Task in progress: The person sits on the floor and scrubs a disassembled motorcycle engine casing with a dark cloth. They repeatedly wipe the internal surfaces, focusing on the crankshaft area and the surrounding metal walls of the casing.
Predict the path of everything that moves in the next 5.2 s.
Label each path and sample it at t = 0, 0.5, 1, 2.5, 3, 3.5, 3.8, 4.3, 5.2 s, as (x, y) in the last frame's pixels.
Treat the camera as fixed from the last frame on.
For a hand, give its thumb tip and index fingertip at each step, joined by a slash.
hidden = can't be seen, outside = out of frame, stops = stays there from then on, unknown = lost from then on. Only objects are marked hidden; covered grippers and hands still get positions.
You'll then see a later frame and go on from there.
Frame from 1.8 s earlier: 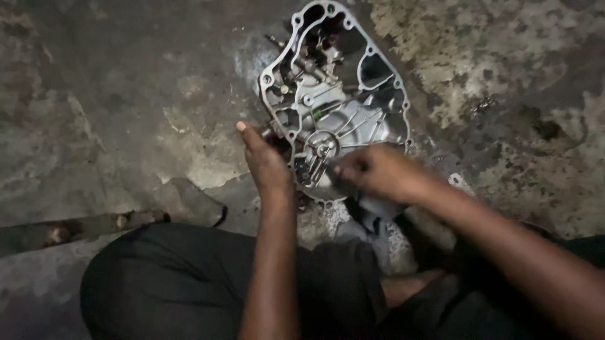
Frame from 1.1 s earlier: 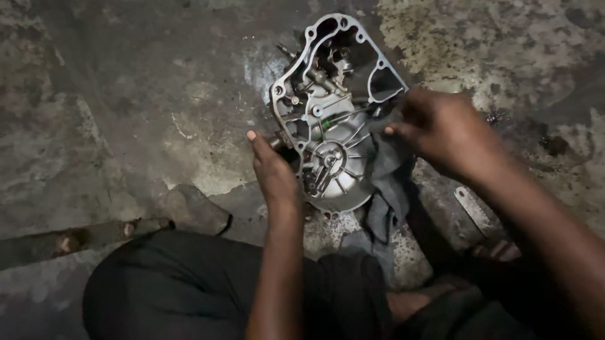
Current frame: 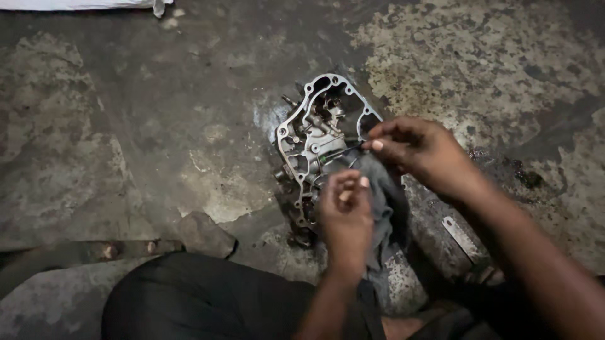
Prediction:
dark grey cloth: (383, 212) (376, 222) (378, 225) (382, 225) (378, 226) (371, 241) (373, 246) (372, 245) (374, 250)
left hand: (366, 184)/(362, 176) (357, 185)/(360, 167) (350, 180)/(349, 158) (345, 175)/(342, 174) (309, 159)/(320, 178) (305, 162)/(270, 145) (300, 164)/(267, 146) (293, 163)/(270, 146) (294, 168)/(269, 148)
right hand: (380, 148)/(375, 144) (360, 171)/(351, 160) (360, 168)/(359, 162) (361, 168)/(357, 170) (354, 171)/(357, 165) (344, 206)/(333, 176) (347, 197)/(333, 183) (339, 194)/(342, 185) (347, 194)/(339, 182)

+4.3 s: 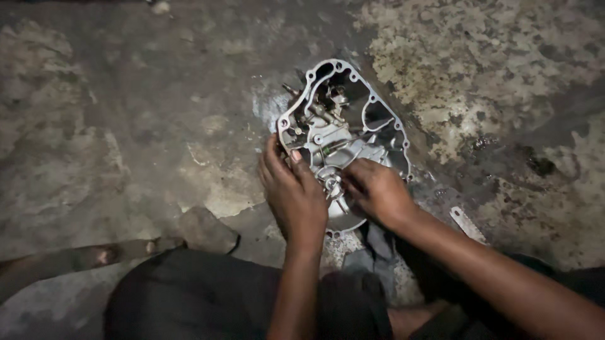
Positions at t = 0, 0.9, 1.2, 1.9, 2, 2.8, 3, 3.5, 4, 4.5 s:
left hand: (297, 153)/(272, 136) (299, 159)/(271, 137) (297, 158)/(270, 138) (299, 157)/(273, 137) (300, 157)/(274, 138) (299, 156)/(272, 136) (299, 156)/(273, 135) (298, 159)/(272, 137) (294, 158)/(270, 138) (277, 155)/(268, 139)
right hand: (345, 184)/(347, 175) (353, 184)/(344, 171) (351, 194)/(342, 170) (348, 186)/(345, 171) (348, 187)/(346, 174) (353, 182)/(346, 161) (358, 199)/(351, 187) (356, 194)/(349, 185) (355, 195)/(347, 183) (364, 197)/(351, 167)

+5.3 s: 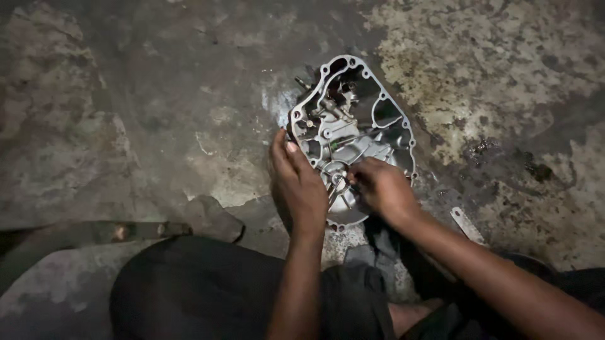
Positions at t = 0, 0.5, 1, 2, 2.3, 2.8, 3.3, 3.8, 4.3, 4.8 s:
dark grey cloth: (383, 239) (385, 230) (385, 232) (386, 230) (387, 224) (382, 230) (383, 229) (381, 232) (380, 234) (379, 229)
right hand: (363, 186)/(356, 178) (342, 155)/(343, 144) (340, 157)/(338, 149) (341, 149)/(340, 142) (334, 164)/(330, 154) (343, 163)/(337, 151) (347, 172)/(338, 152) (357, 173)/(346, 148) (354, 171)/(339, 149) (340, 171)/(332, 157)

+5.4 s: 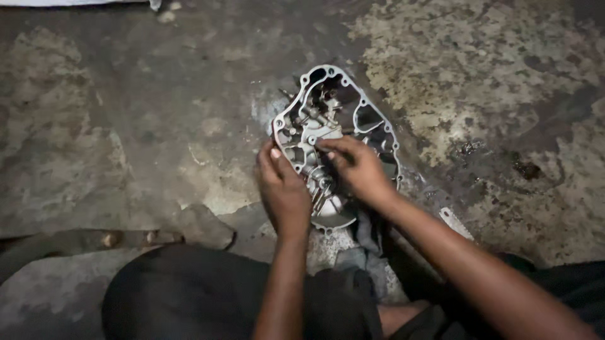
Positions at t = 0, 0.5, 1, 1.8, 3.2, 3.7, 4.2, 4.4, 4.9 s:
dark grey cloth: (368, 227) (364, 228) (366, 233) (366, 240) (367, 228) (367, 223) (363, 211) (362, 211) (366, 214)
right hand: (332, 157)/(321, 144) (333, 170)/(317, 150) (337, 163)/(321, 132) (330, 185)/(310, 147) (360, 161)/(344, 129) (356, 166)/(351, 154) (359, 142)/(362, 139) (355, 142)/(353, 142) (356, 151)/(351, 143)

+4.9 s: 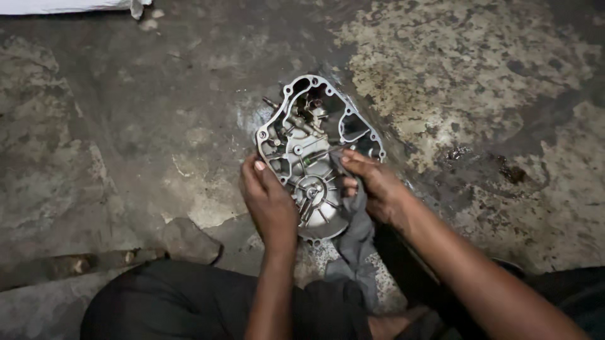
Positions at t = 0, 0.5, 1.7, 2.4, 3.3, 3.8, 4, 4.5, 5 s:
left hand: (259, 165)/(253, 153) (325, 166)/(327, 143) (329, 151)/(330, 132) (330, 155)/(319, 147) (328, 154)/(333, 129) (330, 150)/(331, 121) (334, 154)/(327, 124) (336, 153)/(321, 132) (328, 139)/(325, 127)
right hand: (345, 162)/(340, 154) (347, 161)/(335, 151) (342, 161)/(337, 154) (344, 159)/(340, 152) (348, 159)/(343, 155) (341, 161)/(336, 154) (337, 157)/(336, 150) (344, 156)/(349, 159) (339, 165)/(348, 170)

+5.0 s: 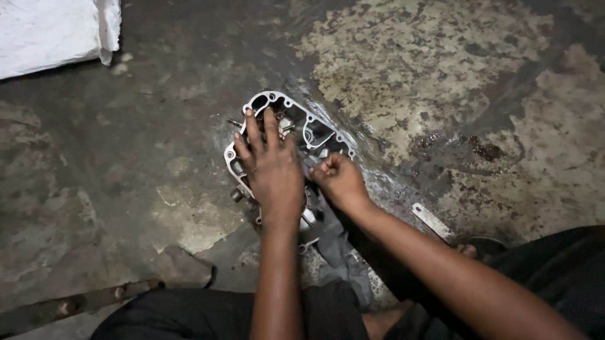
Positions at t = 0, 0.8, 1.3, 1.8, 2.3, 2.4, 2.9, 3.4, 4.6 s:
dark grey cloth: (332, 229) (330, 231) (329, 230) (328, 233) (332, 232) (329, 233) (323, 237) (324, 241) (323, 246)
left hand: (291, 149)/(288, 138) (295, 174)/(295, 154) (297, 184)/(288, 153) (299, 182)/(293, 151) (293, 183)/(293, 158) (298, 177)/(291, 147) (300, 153)/(293, 145) (298, 162)/(294, 142) (295, 158)/(292, 144)
right hand: (313, 172)/(322, 175) (313, 175)/(318, 180) (313, 168)/(313, 169) (309, 168)/(308, 167) (317, 172)/(316, 163) (320, 169)/(316, 156) (310, 182)/(303, 147) (308, 187)/(298, 139) (307, 186)/(296, 145)

